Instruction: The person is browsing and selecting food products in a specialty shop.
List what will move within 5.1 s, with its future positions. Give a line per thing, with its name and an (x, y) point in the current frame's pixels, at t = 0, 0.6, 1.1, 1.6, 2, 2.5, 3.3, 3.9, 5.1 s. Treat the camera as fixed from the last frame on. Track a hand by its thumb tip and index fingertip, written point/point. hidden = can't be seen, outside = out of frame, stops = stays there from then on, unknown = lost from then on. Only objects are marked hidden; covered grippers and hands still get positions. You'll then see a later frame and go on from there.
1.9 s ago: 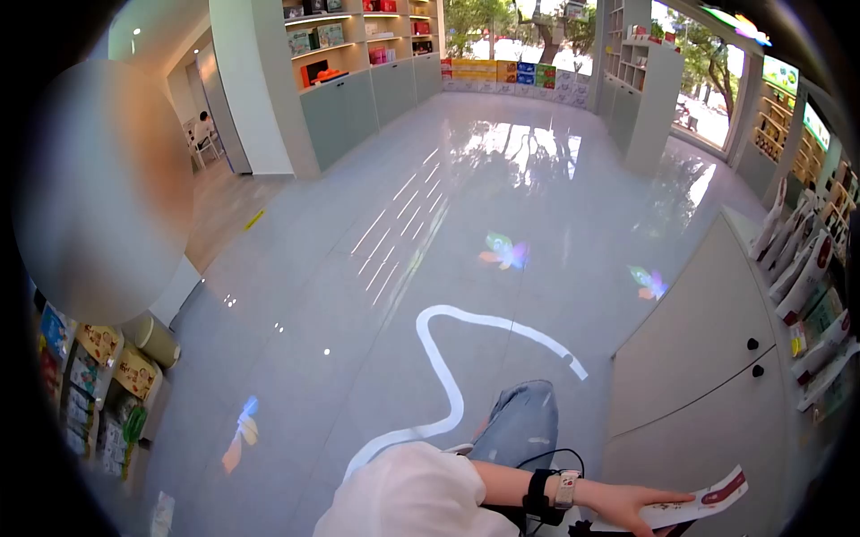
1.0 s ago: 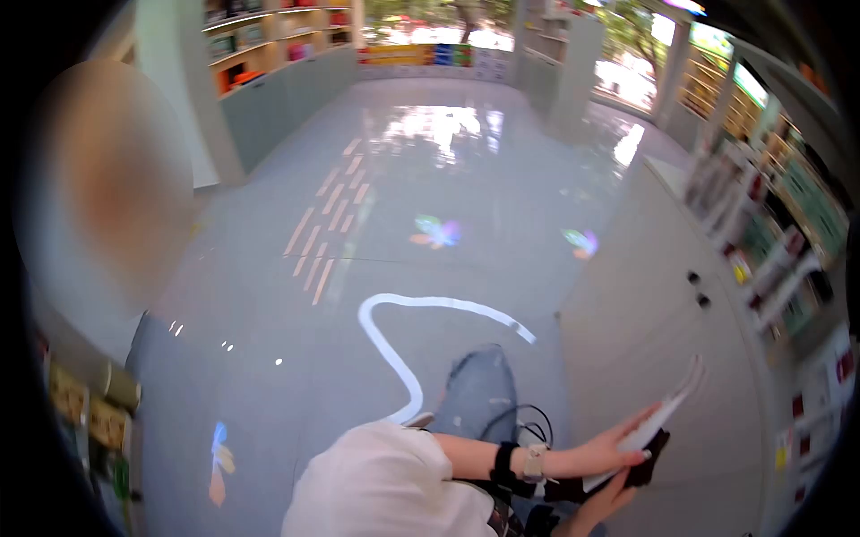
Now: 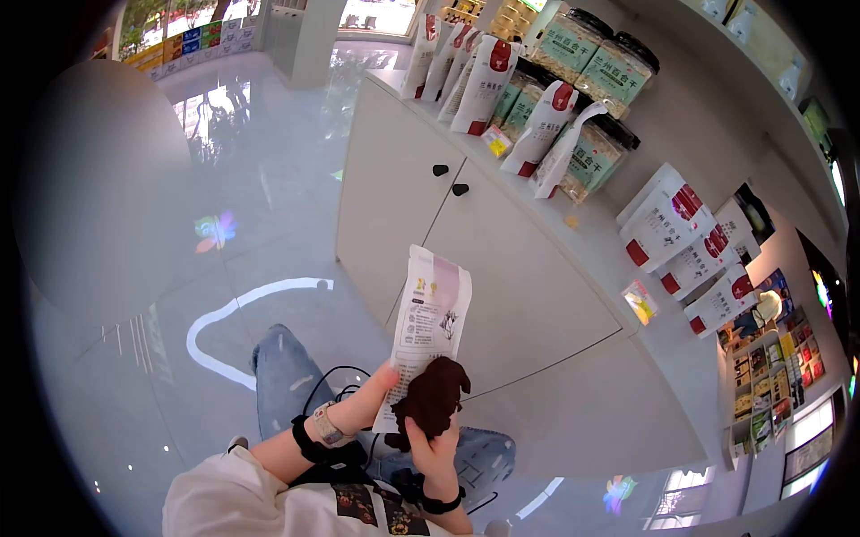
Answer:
white and red food pouch: (429, 326) (461, 402) (464, 448) (462, 449) (469, 412) (470, 435) (469, 409) (460, 398) (431, 369)
dark brown cloth: (431, 396) (479, 415) (515, 401) (516, 407) (510, 427) (511, 392) (524, 408) (488, 405) (453, 386)
left hand: (400, 375)/(435, 351) (443, 443)/(469, 386) (436, 482)/(477, 433) (438, 482)/(480, 429) (448, 459)/(477, 397) (435, 476)/(484, 419) (447, 457)/(478, 393) (448, 435)/(470, 377) (437, 401)/(438, 338)
right hand: (406, 419)/(410, 402) (463, 414)/(471, 391) (493, 440)/(468, 420) (505, 442)/(491, 416) (478, 438)/(512, 411) (502, 425)/(509, 402) (512, 439)/(514, 398) (498, 443)/(487, 392) (432, 405)/(448, 371)

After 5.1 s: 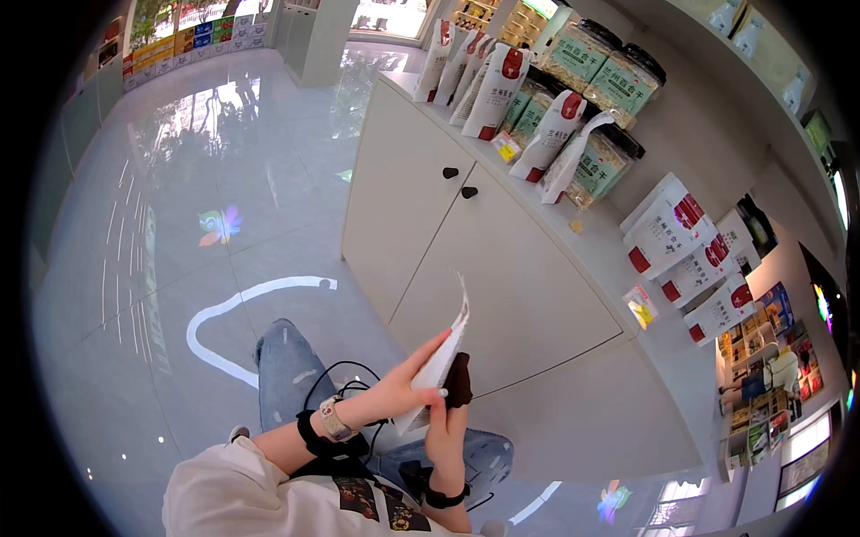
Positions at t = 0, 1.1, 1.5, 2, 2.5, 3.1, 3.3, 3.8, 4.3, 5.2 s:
white and red food pouch: (438, 362) (405, 328) (402, 323) (402, 322) (406, 326) (415, 331) (414, 331) (417, 331) (422, 337) (416, 328)
dark brown cloth: (458, 380) (430, 388) (428, 387) (432, 389) (434, 400) (437, 400) (437, 400) (435, 395) (437, 394) (426, 402)
left hand: (442, 394)/(446, 333) (407, 368)/(402, 316) (410, 377)/(393, 309) (411, 377)/(395, 311) (414, 376)/(399, 312) (421, 377)/(409, 313) (419, 376)/(410, 314) (426, 381)/(412, 310) (430, 387)/(420, 312) (429, 364)/(408, 300)
right hand: (437, 398)/(453, 366) (418, 397)/(434, 366) (417, 395)/(426, 368) (419, 394)/(430, 369) (429, 393)/(432, 376) (434, 391)/(433, 376) (435, 391)/(434, 377) (433, 389)/(436, 368) (445, 387)/(431, 374) (441, 388)/(424, 381)

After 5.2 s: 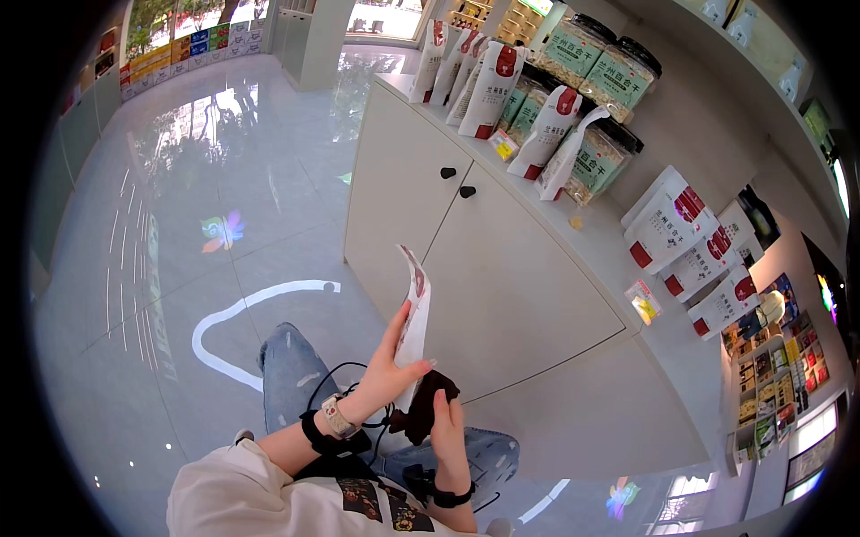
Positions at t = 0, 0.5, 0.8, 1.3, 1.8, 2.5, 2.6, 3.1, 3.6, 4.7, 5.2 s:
white and red food pouch: (415, 329) (438, 351) (440, 354) (422, 342) (419, 335) (433, 346) (430, 346) (415, 338) (415, 338) (457, 378) (447, 369)
dark brown cloth: (427, 403) (448, 389) (449, 389) (434, 396) (432, 399) (444, 393) (441, 394) (432, 399) (435, 400) (472, 391) (458, 408)
left hand: (428, 365)/(407, 301) (436, 410)/(436, 330) (440, 410)/(441, 330) (434, 383)/(419, 309) (431, 378)/(414, 306) (435, 398)/(431, 323) (437, 394)/(428, 318) (429, 374)/(411, 307) (427, 371)/(412, 310) (450, 417)/(465, 356) (445, 404)/(455, 346)
right hand: (442, 389)/(425, 382) (457, 385)/(438, 371) (457, 385)/(438, 371) (451, 386)/(432, 379) (450, 387)/(433, 382) (452, 386)/(437, 374) (450, 386)/(435, 375) (447, 387)/(433, 379) (453, 388)/(438, 382) (487, 400)/(477, 367) (485, 413)/(465, 388)

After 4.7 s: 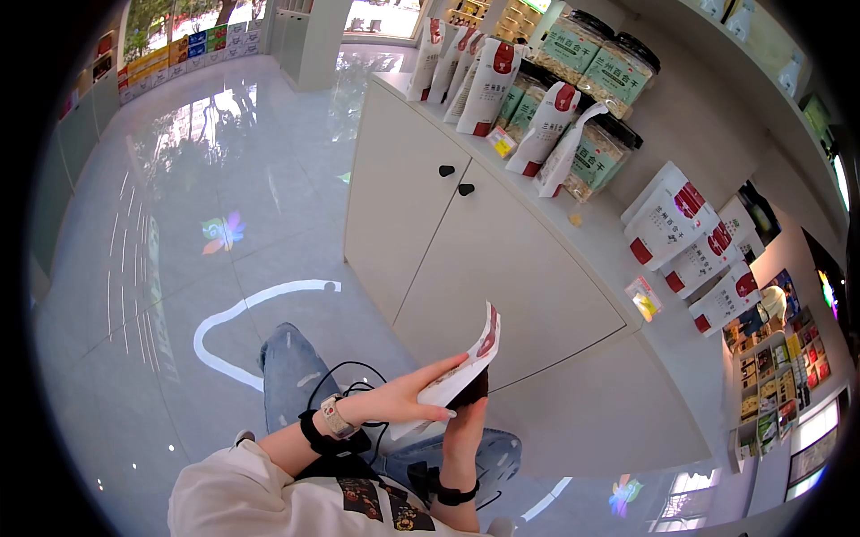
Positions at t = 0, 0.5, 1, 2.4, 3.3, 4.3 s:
white and red food pouch: (457, 377) (447, 368) (443, 350) (533, 376) (709, 283) (735, 266)
dark brown cloth: (472, 389) (458, 407) (460, 401) (512, 442) (685, 361) (732, 340)
left hand: (450, 416)/(464, 355) (445, 403)/(454, 345) (423, 402)/(434, 357) (436, 406)/(463, 393) (422, 373)/(421, 373) (441, 348)/(450, 336)
right hand: (487, 399)/(477, 365) (485, 411)/(465, 387) (462, 389)/(458, 376) (537, 413)/(540, 402) (707, 304)/(708, 313) (743, 306)/(728, 314)

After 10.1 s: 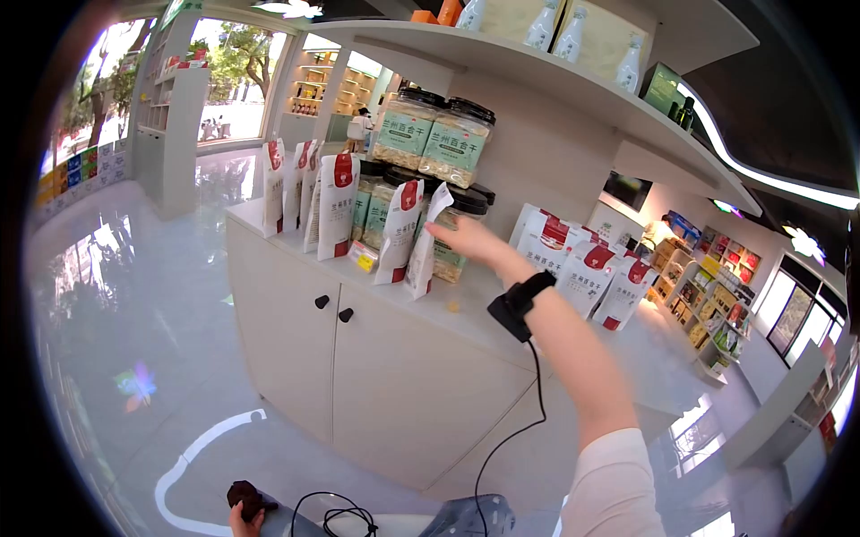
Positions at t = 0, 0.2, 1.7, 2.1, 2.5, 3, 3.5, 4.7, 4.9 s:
white and red food pouch: (426, 244) (428, 244) hidden (628, 295) (620, 297) stops

